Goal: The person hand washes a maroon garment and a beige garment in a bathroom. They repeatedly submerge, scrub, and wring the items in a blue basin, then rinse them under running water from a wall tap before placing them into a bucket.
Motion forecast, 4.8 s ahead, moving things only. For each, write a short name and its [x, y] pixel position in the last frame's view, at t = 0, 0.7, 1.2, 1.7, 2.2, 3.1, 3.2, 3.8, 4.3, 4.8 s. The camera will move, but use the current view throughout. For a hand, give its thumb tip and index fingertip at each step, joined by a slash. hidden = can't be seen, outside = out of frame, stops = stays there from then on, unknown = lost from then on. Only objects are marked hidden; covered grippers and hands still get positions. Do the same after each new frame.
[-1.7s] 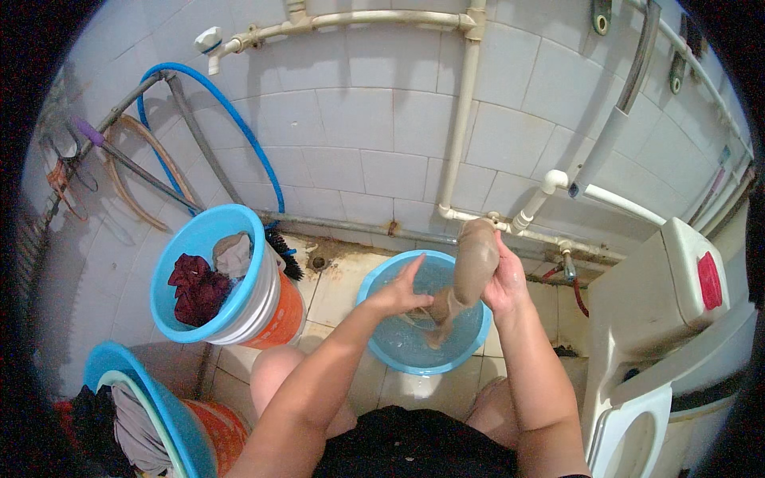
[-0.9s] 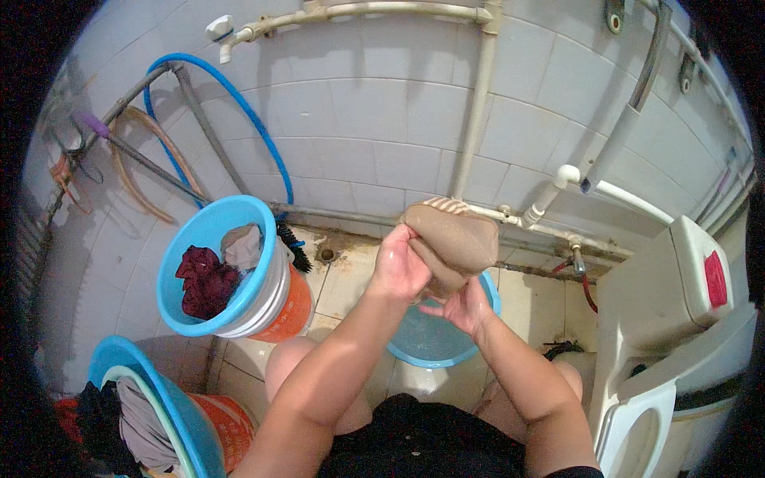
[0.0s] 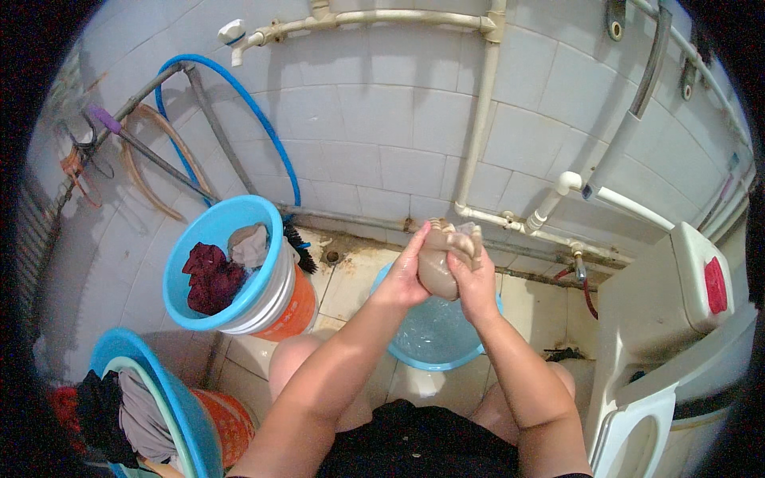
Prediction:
beige bra: [446, 257] [351, 222] [262, 234] [248, 243] stops
blue plastic basin marked M: [435, 315] [435, 315] [436, 305] [438, 308] [429, 326] [540, 388] [562, 411] outside hidden hidden
left hand: [426, 225]/[452, 229] [319, 188]/[328, 185] [244, 204]/[230, 206] [394, 304]/[375, 296] [375, 316]/[366, 313] [421, 308]/[424, 286] [446, 330]/[450, 308] outside outside outside
right hand: [449, 256]/[452, 236] [446, 273]/[450, 265] [484, 306]/[485, 307] [494, 317]/[499, 318] [485, 328]/[487, 331] [639, 396]/[628, 384] [651, 418]/[643, 404] unknown

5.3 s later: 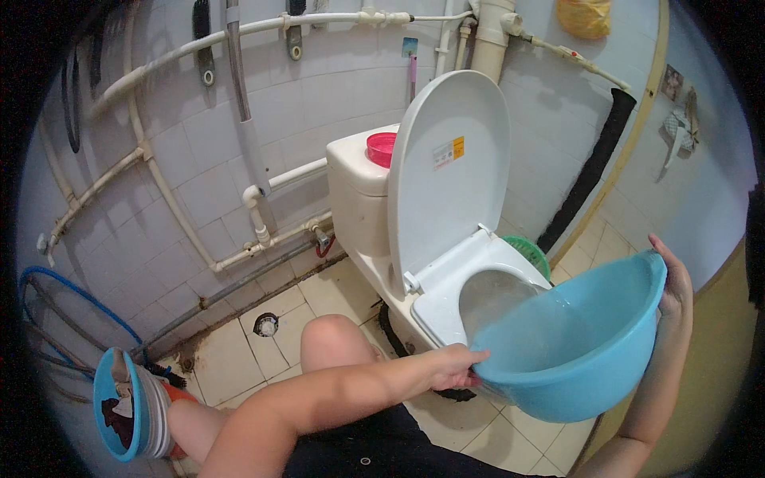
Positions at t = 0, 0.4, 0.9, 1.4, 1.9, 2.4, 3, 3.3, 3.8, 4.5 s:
blue plastic basin marked M: [571, 341] [573, 319] [567, 315] [594, 261] [160, 192] [214, 270] [221, 298] [219, 299] [226, 322] [261, 345]
left hand: [489, 351]/[492, 362] [494, 361]/[496, 371] [489, 366]/[489, 377] [458, 274]/[463, 288] [174, 227]/[197, 221] [183, 334]/[184, 325] [182, 337]/[178, 327] [181, 339]/[178, 330] [186, 354]/[182, 347] [209, 364]/[200, 355]
right hand: [658, 242]/[651, 237] [633, 188]/[622, 185] [600, 162]/[587, 158] [726, 124]/[703, 89] outside [179, 137]/[184, 133] unknown

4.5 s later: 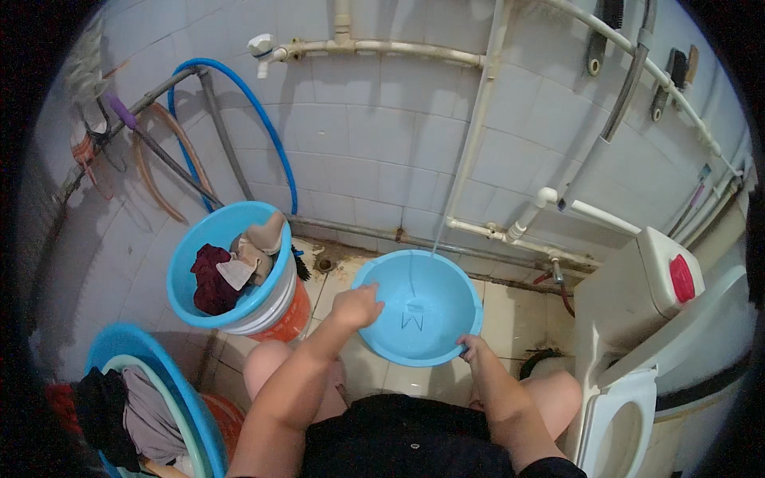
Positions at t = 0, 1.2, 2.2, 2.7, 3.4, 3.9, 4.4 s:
beige bra: [256, 247] [267, 240] [399, 12] [464, 244] [446, 271] [438, 270] [424, 274]
left hand: [381, 306]/[374, 288] [264, 227]/[260, 221] unknown
right hand: [456, 341]/[458, 336] [464, 285]/[460, 278] [466, 280]/[462, 271] [467, 280]/[469, 256] [456, 258]/[444, 238] [448, 262]/[448, 264] [436, 288]/[452, 252]

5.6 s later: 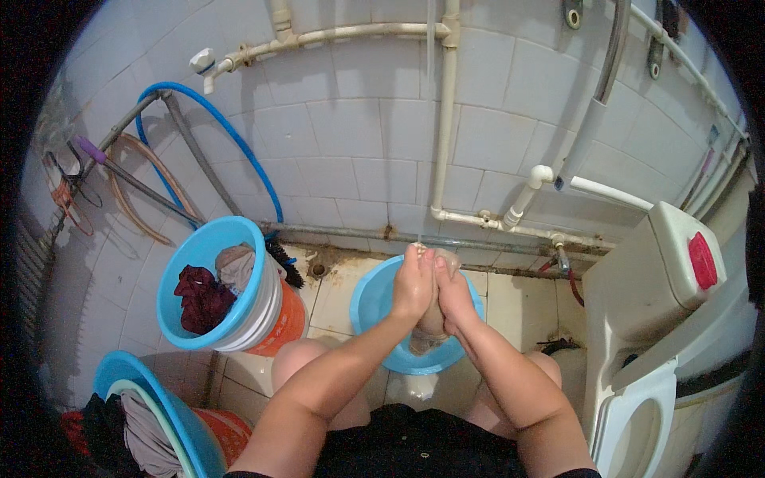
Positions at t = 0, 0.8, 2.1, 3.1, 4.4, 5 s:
beige bra: [433, 299] [432, 273] [437, 293] [401, 266] [432, 289] [411, 260]
left hand: [430, 255]/[425, 255] [406, 246]/[408, 237] [424, 282]/[427, 270] [383, 248]/[387, 234] [404, 247]/[421, 251] [387, 226]/[399, 223]
right hand: [439, 259]/[429, 263] [461, 256]/[452, 254] [464, 270]/[457, 264] [428, 300]/[432, 286] [468, 267]/[445, 262] [434, 245]/[417, 251]

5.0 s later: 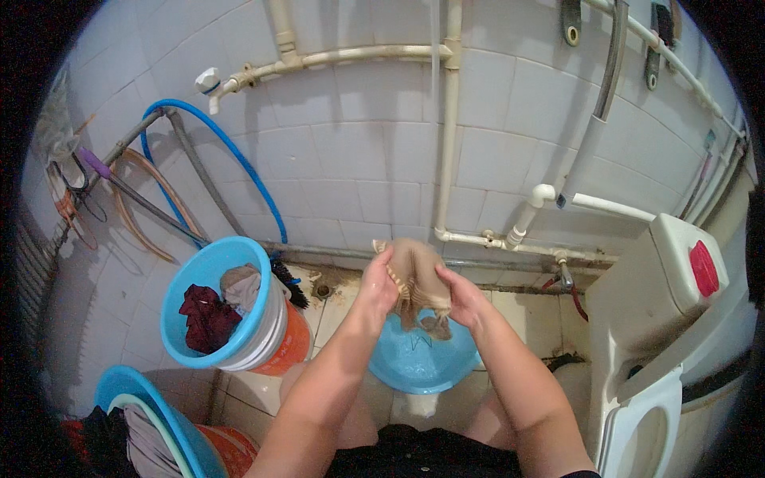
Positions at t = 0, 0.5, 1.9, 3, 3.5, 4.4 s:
beige bra: [416, 281] [424, 291] [431, 287] [430, 299] [424, 280] [423, 296]
left hand: [392, 248]/[404, 244] [422, 261]/[423, 260] [423, 286]/[428, 282] [412, 262]/[425, 268] [407, 256]/[401, 250] [414, 258]/[429, 263]
right hand: [439, 266]/[422, 272] [431, 264]/[418, 275] [459, 269]/[436, 269] [434, 273]/[439, 268] [453, 253]/[455, 253] [425, 282]/[430, 267]

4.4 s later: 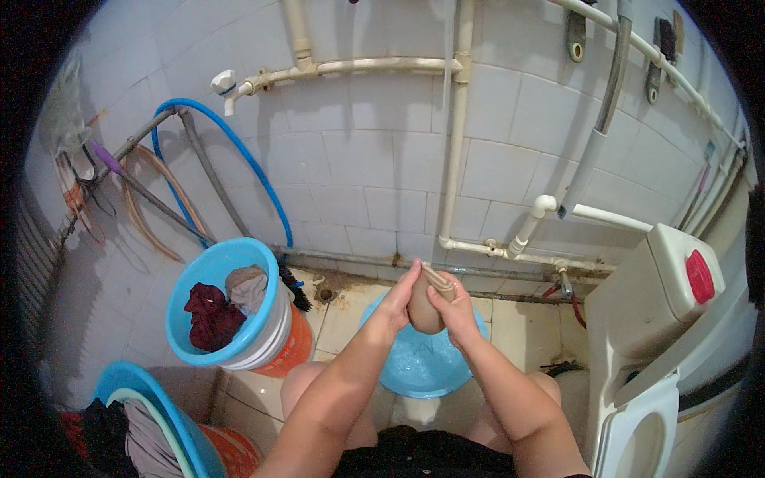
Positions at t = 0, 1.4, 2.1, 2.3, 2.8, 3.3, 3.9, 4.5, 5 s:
beige bra: [428, 301] [426, 337] [428, 335] [425, 336] [420, 346] [435, 345] [422, 359] [424, 364] [428, 348]
left hand: [420, 265]/[434, 270] [412, 322]/[404, 309] [408, 359]/[411, 348] [400, 359]/[406, 348] [416, 378]/[421, 359] [426, 338]/[430, 335] [414, 386]/[422, 373] [416, 374]/[418, 371] [428, 367]/[437, 346]
right hand: [431, 288]/[435, 273] [460, 295]/[467, 294] [480, 293]/[480, 289] [492, 291]/[491, 285] [505, 294]/[500, 287] [494, 291]/[488, 286] [492, 296]/[486, 290] [483, 296]/[477, 291] [482, 299]/[475, 292]

